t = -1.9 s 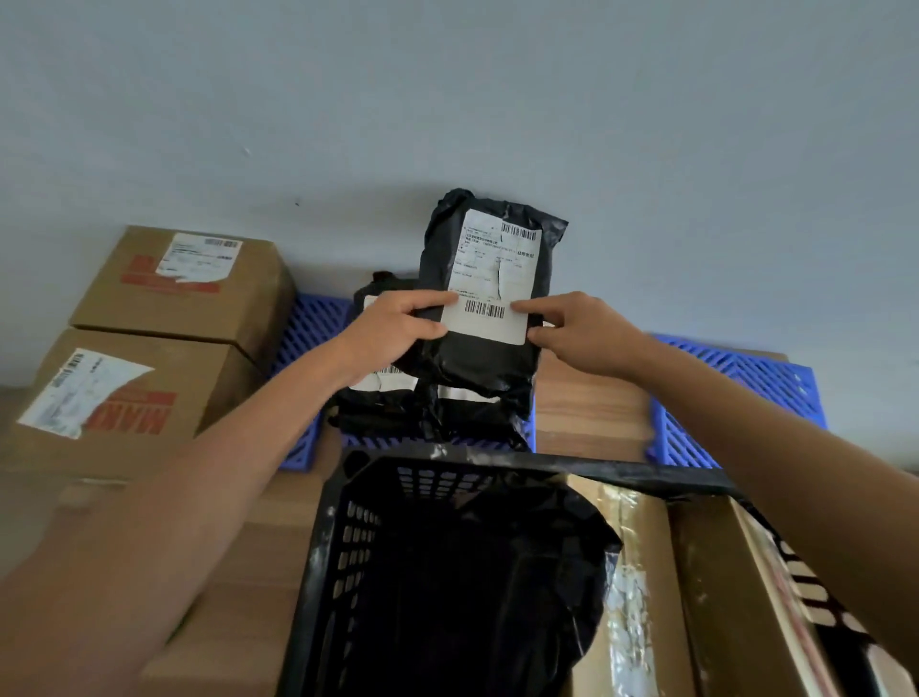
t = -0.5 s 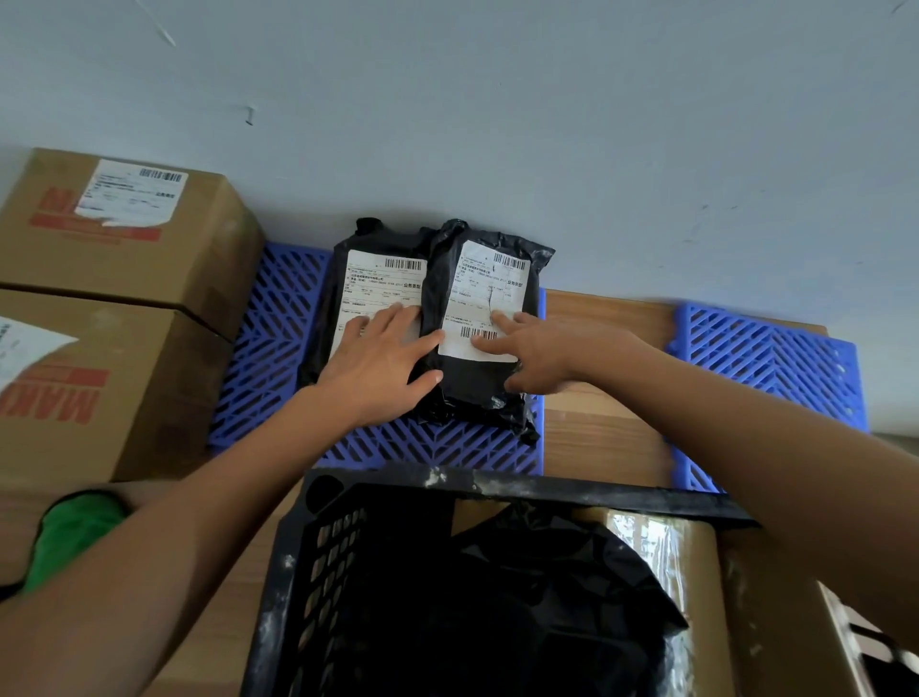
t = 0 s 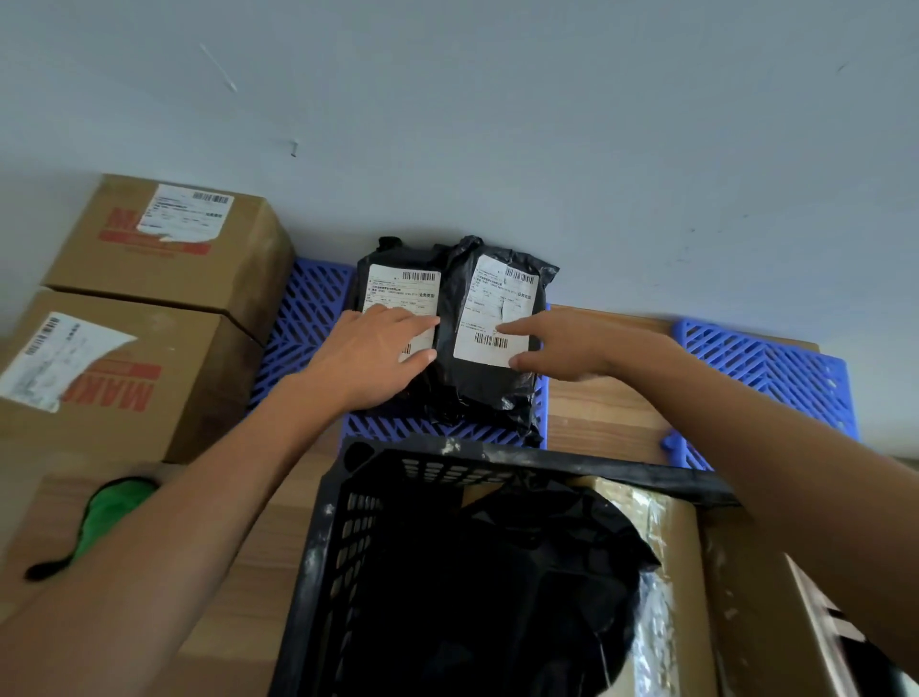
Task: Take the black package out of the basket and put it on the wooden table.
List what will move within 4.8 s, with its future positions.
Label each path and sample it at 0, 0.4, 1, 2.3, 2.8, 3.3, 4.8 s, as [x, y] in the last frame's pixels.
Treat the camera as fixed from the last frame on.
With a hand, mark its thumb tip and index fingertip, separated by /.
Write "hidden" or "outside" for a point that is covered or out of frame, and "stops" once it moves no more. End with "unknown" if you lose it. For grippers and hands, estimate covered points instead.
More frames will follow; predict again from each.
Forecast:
black plastic package with white label: [531, 589] [531, 589] [531, 589] outside outside outside [412, 243]
left hand: [431, 346]/[435, 310] [418, 326]/[428, 272] outside/[514, 600] outside outside outside [384, 284]/[383, 237]
right hand: [511, 357]/[496, 322] [589, 358]/[560, 308] [605, 653]/[566, 581] outside unknown

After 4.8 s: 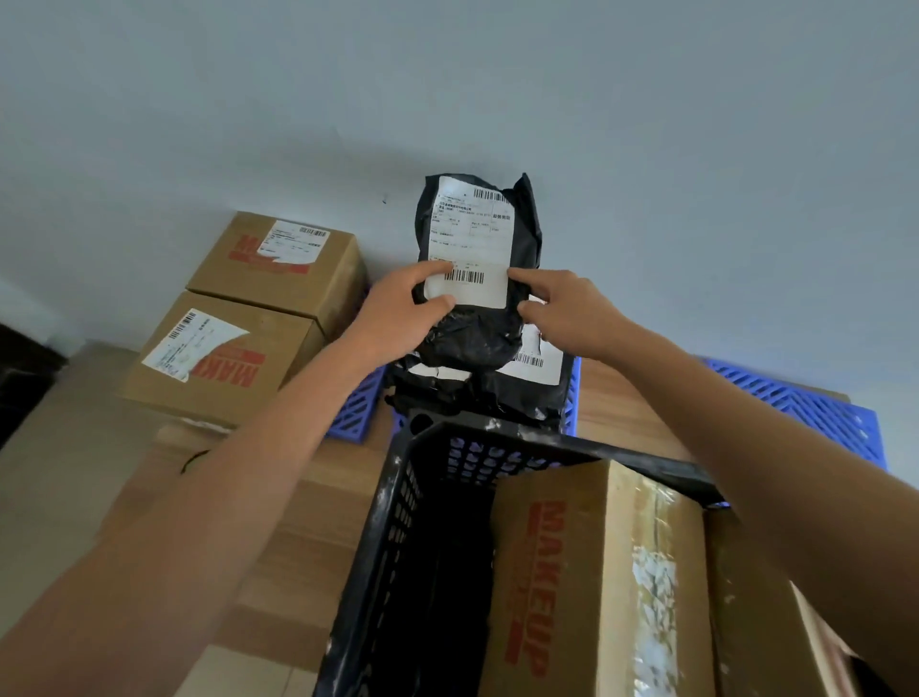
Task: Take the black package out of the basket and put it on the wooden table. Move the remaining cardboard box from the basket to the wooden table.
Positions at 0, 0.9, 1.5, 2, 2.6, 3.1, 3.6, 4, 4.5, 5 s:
black plastic package with white label: [474, 269] [462, 327] [453, 319] stops
MAKEUP cardboard box with torn sticker residue: [596, 582] [596, 582] [596, 582] [596, 582] [592, 558] [574, 545] [567, 553] [590, 554] [539, 589] [570, 675]
left hand: [451, 297]/[453, 262] [443, 357]/[443, 325] [437, 341]/[437, 315] [532, 469]/[534, 412] outside/[589, 603] outside/[559, 635] outside/[542, 693] outside outside outside
right hand: [529, 300]/[505, 264] [513, 364]/[484, 332] [518, 345]/[502, 319] [633, 449]/[606, 398] outside/[682, 632] outside/[720, 671] outside/[740, 684] outside outside unknown

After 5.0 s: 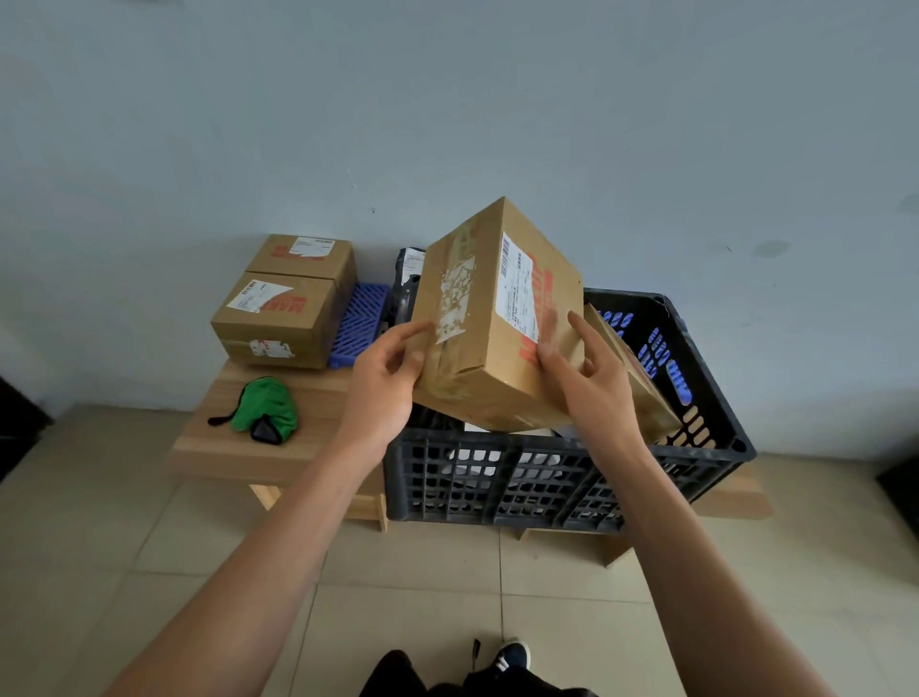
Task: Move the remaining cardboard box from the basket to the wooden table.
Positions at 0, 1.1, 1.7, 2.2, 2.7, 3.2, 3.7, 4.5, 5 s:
MAKEUP cardboard box with torn sticker residue: [495, 316] [506, 336] [502, 285] [454, 264] [319, 268] [239, 302] [277, 294] [322, 260] [342, 261]
left hand: [418, 347]/[430, 319] [440, 309]/[446, 316] [487, 264]/[441, 243] [443, 296]/[418, 242] [253, 294]/[228, 250] [120, 337]/[81, 278] [191, 294]/[164, 247] [241, 238]/[240, 209] [255, 233]/[259, 211]
right hand: [538, 337]/[570, 303] [602, 297]/[622, 266] [607, 288]/[628, 267] [569, 285]/[584, 256] [399, 283]/[398, 243] [238, 317]/[242, 275] [257, 289]/[274, 260] [297, 242]/[308, 219] [319, 244]/[319, 221]

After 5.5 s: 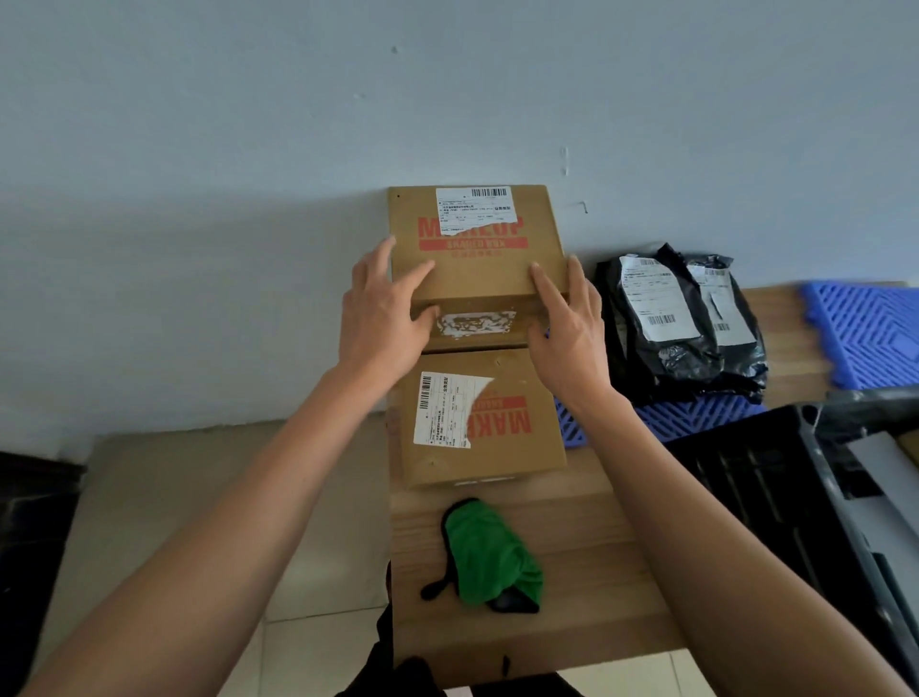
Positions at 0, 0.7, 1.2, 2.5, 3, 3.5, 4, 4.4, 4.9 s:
MAKEUP cardboard box with torn sticker residue: [477, 251] [444, 258] stops
MAKEUP cardboard box with large torn label: [910, 446] [910, 446] [910, 446] outside [916, 474] outside outside outside outside
left hand: [435, 310]/[426, 262] [758, 408]/[750, 371] outside outside outside outside outside outside outside
right hand: [542, 322]/[539, 267] [863, 464]/[858, 419] outside outside outside outside outside outside outside

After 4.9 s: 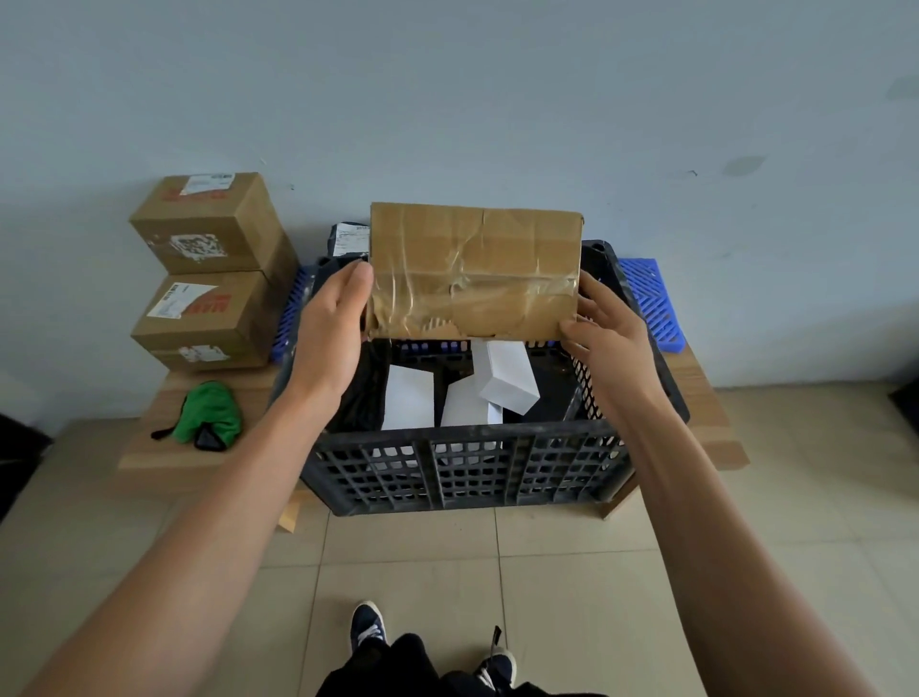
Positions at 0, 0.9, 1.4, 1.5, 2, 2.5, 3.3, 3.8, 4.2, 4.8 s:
MAKEUP cardboard box with large torn label: [474, 273] [473, 274] [468, 282] [468, 286] [445, 287] [410, 242] [248, 222] [218, 288] [225, 301] [229, 318]
left hand: [367, 264]/[375, 258] [355, 309]/[365, 298] [334, 284]/[331, 259] [327, 268]/[319, 240] [340, 274]/[346, 265] [280, 260]/[278, 246] [43, 262]/[27, 233] [66, 305]/[60, 285] [99, 304]/[98, 288] [69, 312]/[80, 305]
right hand: [566, 328]/[570, 272] [569, 293]/[558, 284] [567, 303]/[555, 285] [570, 299]/[557, 283] [546, 270]/[554, 251] [392, 324]/[441, 253] [174, 270]/[188, 204] [163, 295]/[177, 250] [181, 289]/[192, 254] [169, 283]/[175, 268]

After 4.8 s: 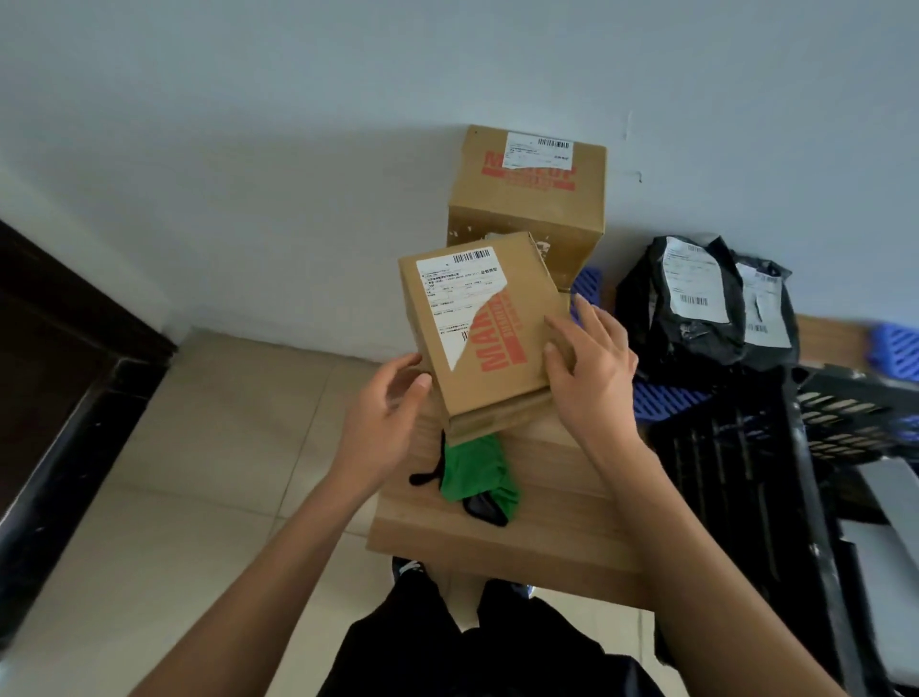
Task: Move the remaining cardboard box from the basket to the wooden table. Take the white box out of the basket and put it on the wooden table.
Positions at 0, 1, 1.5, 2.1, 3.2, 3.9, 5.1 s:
MAKEUP cardboard box with large torn label: [485, 328] [492, 300] [520, 288] [517, 282] [487, 273] stops
small white box: [895, 500] [895, 500] [895, 500] [895, 500] [895, 500] [895, 500] [912, 532]
left hand: [425, 375]/[423, 354] [408, 336]/[410, 297] [436, 325]/[446, 299] [442, 330]/[448, 293] outside outside outside
right hand: [552, 349]/[552, 322] [522, 374]/[527, 345] [578, 349]/[573, 325] [571, 360]/[572, 320] outside outside outside

